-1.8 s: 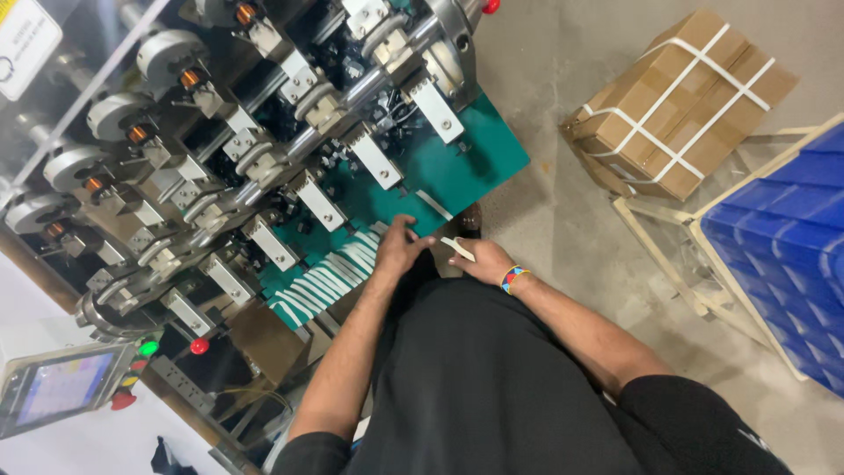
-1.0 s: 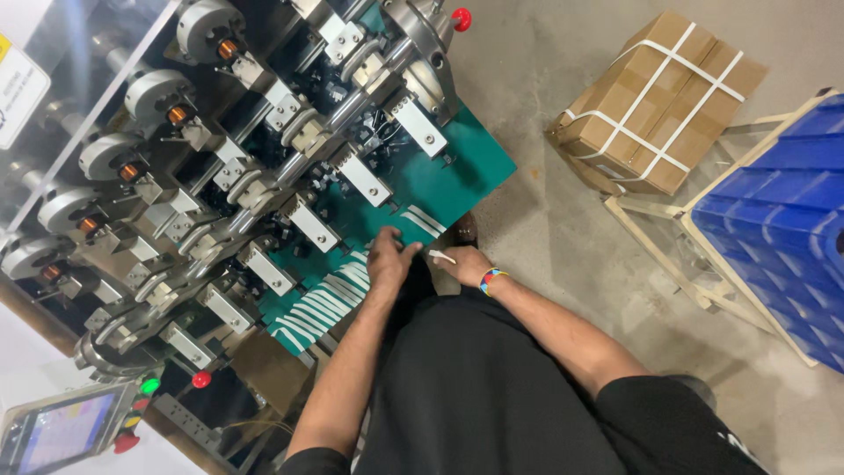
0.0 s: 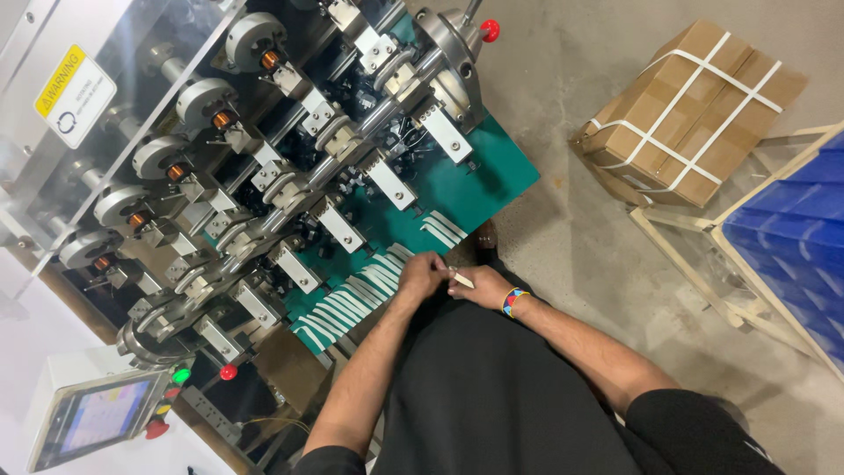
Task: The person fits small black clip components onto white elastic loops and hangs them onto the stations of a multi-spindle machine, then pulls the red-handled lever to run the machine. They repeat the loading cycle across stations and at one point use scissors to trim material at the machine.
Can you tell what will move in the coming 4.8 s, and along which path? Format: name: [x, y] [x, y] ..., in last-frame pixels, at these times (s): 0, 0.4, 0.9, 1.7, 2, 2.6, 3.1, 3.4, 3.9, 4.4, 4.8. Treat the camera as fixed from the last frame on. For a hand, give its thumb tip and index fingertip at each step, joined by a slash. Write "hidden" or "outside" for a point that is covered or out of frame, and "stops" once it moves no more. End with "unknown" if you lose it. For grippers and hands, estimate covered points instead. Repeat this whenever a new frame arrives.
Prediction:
white tape strip: [462, 278] [435, 246] [430, 241] [430, 241] [430, 241] [430, 241] hidden hidden hidden hidden hidden
white tape strip: hidden hidden [443, 273] [429, 269] [409, 261] hidden hidden hidden hidden hidden hidden
short lever with red knob: [228, 372] [228, 372] [228, 372] [228, 372] [228, 372] [228, 372] [209, 357] [211, 359] [230, 365] stops
left hand: [459, 264]/[445, 259] [428, 221]/[411, 211] [434, 249]/[421, 252] [424, 250]/[411, 249] [404, 233]/[391, 226] [243, 359]/[251, 349] [191, 342]/[211, 337] [200, 340]/[216, 339] [163, 373]/[209, 349] [165, 372]/[209, 335] [232, 367]/[273, 328]
right hand: [434, 284]/[442, 276] [436, 253]/[444, 267] [428, 277]/[433, 285] [422, 277]/[425, 286] [425, 271]/[443, 280] [377, 316]/[362, 309] [504, 25]/[508, 27] [530, 29]/[537, 45] [482, 3]/[482, 18] outside [475, 93]/[479, 95]

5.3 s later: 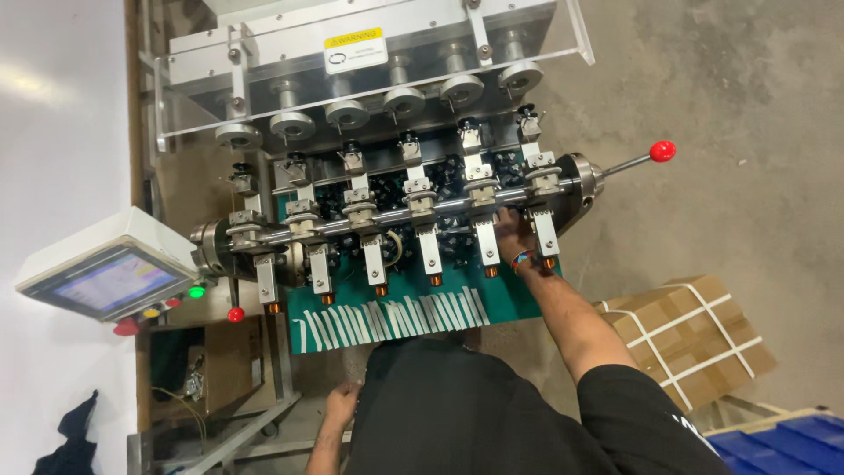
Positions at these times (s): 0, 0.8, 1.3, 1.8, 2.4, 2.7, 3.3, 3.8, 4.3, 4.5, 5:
black-handled scissors: hidden [464, 325] [433, 316] [418, 316] [415, 316] [414, 316] [439, 317] [534, 317] [647, 165] [618, 147] [575, 161]
left hand: [369, 365]/[371, 373] [373, 358]/[370, 365] [357, 355]/[355, 365] [354, 355]/[351, 367] [357, 355]/[352, 368] [358, 355]/[353, 369] [376, 361]/[375, 377] [403, 342]/[406, 352] [499, 188]/[495, 188] [516, 143]/[507, 147] [518, 134]/[509, 137]
right hand: [492, 217]/[489, 209] [464, 334]/[474, 318] [430, 327]/[436, 301] [419, 328]/[423, 303] [415, 328]/[420, 304] [415, 330]/[420, 308] [439, 329]/[441, 309] [542, 328]/[539, 306] [666, 191]/[655, 153] [629, 170]/[620, 127] [595, 166]/[583, 141]

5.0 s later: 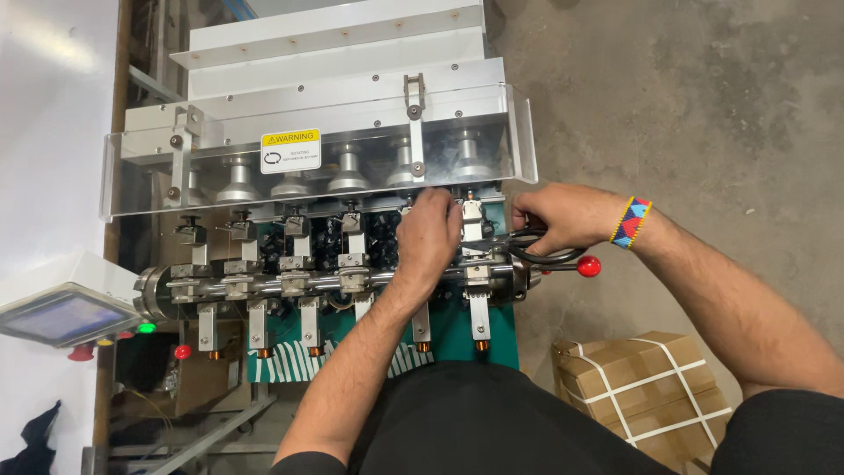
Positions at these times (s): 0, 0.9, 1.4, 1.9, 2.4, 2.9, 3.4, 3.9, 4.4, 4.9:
black-handled scissors: [514, 245] [496, 271] [449, 260] [492, 306] [398, 258] [406, 298] [394, 301] [326, 263] [372, 315] [288, 265]
left hand: [461, 210]/[454, 211] [431, 221]/[429, 220] [400, 218]/[395, 219] [438, 224]/[436, 219] [352, 232]/[343, 237] [351, 231]/[348, 227] [328, 232]/[331, 229] [285, 229]/[282, 233] [321, 235]/[319, 231] [230, 230]/[227, 236]
right hand: [531, 255]/[526, 225] [521, 295]/[511, 249] [463, 275]/[462, 241] [502, 322]/[489, 285] [413, 291]/[416, 243] [423, 316]/[416, 282] [403, 326]/[403, 284] [344, 282]/[341, 247] [392, 335]/[379, 295] [300, 291]/[309, 245]

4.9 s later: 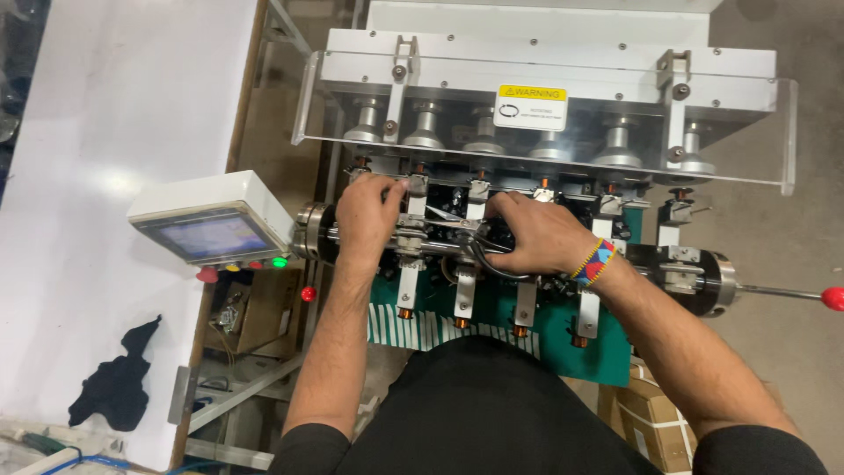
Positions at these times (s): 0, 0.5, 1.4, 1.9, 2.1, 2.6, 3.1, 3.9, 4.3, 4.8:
black-handled scissors: [472, 230] [455, 251] [392, 219] [453, 311] [509, 369] [579, 331] hidden hidden hidden hidden
left hand: [410, 181]/[399, 186] [414, 183]/[411, 187] [363, 186]/[352, 190] [354, 181]/[348, 183] [366, 192]/[363, 192] [386, 186]/[382, 185] [538, 276]/[533, 266] [616, 205]/[620, 205] [656, 219]/[647, 209] [612, 348]/[598, 343]
right hand: [486, 260]/[495, 213] [473, 273]/[473, 240] [397, 250]/[415, 205] [464, 328]/[462, 300] [509, 388]/[512, 366] [569, 309]/[591, 300] [601, 287]/[619, 270] [628, 396]/[627, 387] [610, 401]/[610, 390] [627, 373]/[624, 361]

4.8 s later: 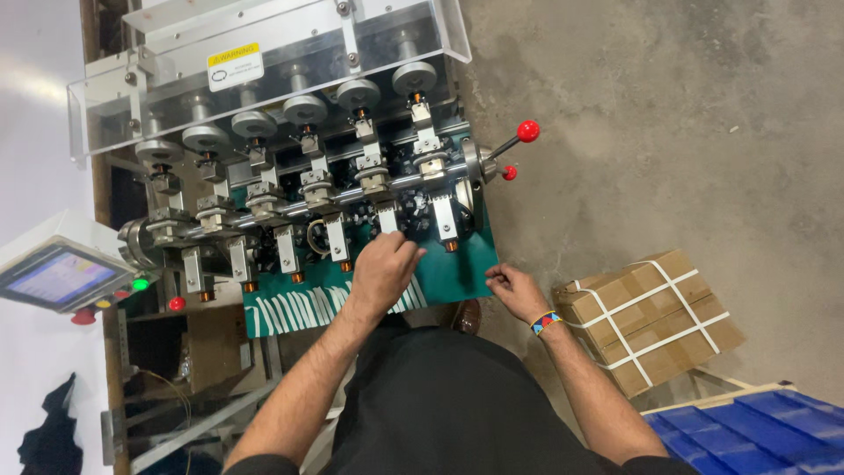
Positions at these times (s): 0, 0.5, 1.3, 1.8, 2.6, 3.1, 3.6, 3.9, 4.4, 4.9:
copper coil on black bobbin: [451, 245] [449, 248] [315, 327] [299, 309] [335, 294] [339, 318] [304, 312] [303, 317] [307, 318] [320, 321]
white tape strip: hidden hidden [403, 290] [403, 290] [403, 290] [406, 290] [329, 343] [323, 346] [320, 326] [332, 319]
left hand: [424, 255]/[412, 255] [459, 258]/[459, 269] [321, 339]/[328, 312] [302, 313]/[322, 296] [341, 305]/[340, 287] [346, 330]/[344, 308] [321, 325]/[314, 291] [312, 333]/[312, 313] [300, 320]/[315, 309] [318, 338]/[322, 291]
right hand: [483, 278]/[483, 270] [452, 237]/[442, 246] [350, 305]/[355, 336] [333, 325]/[336, 331] [359, 326]/[361, 332] [393, 273]/[394, 266] [324, 324]/[321, 309] [318, 326]/[318, 305] [320, 331]/[320, 327] [340, 315]/[342, 309]

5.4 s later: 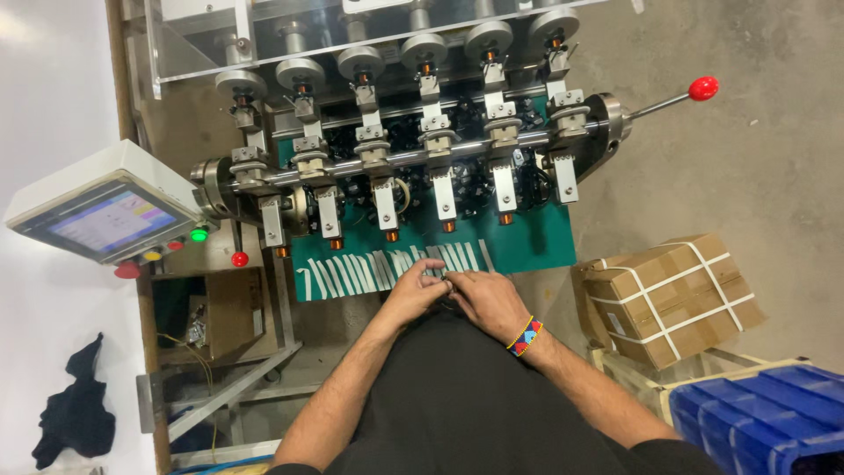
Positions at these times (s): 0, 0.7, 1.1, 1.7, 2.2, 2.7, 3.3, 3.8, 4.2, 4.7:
copper coil on black bobbin: [446, 278] [529, 234] stops
copper coil on black bobbin: [505, 218] [505, 218] [507, 220] [439, 284] [386, 282] [420, 263] [430, 281] [433, 271] [399, 274] [382, 286]
white tape strip: [487, 255] [487, 255] [487, 255] [487, 255] [487, 255] [487, 255] [486, 256] [448, 291] [430, 277] [407, 281]
left hand: [450, 283]/[444, 263] [473, 225]/[474, 215] [488, 231]/[482, 242] [444, 298]/[451, 266] [397, 286]/[411, 270] [425, 272]/[426, 249] [431, 294]/[424, 271] [439, 283]/[430, 250] [416, 282]/[412, 260] [387, 282]/[406, 272]
right hand: [453, 295]/[452, 279] [522, 247]/[522, 234] [506, 221]/[493, 222] [461, 260]/[467, 293] [425, 283]/[424, 291] [419, 295]/[418, 303] [476, 235]/[473, 228] [450, 280]/[448, 268] [437, 295]/[438, 291] [413, 278]/[408, 271]

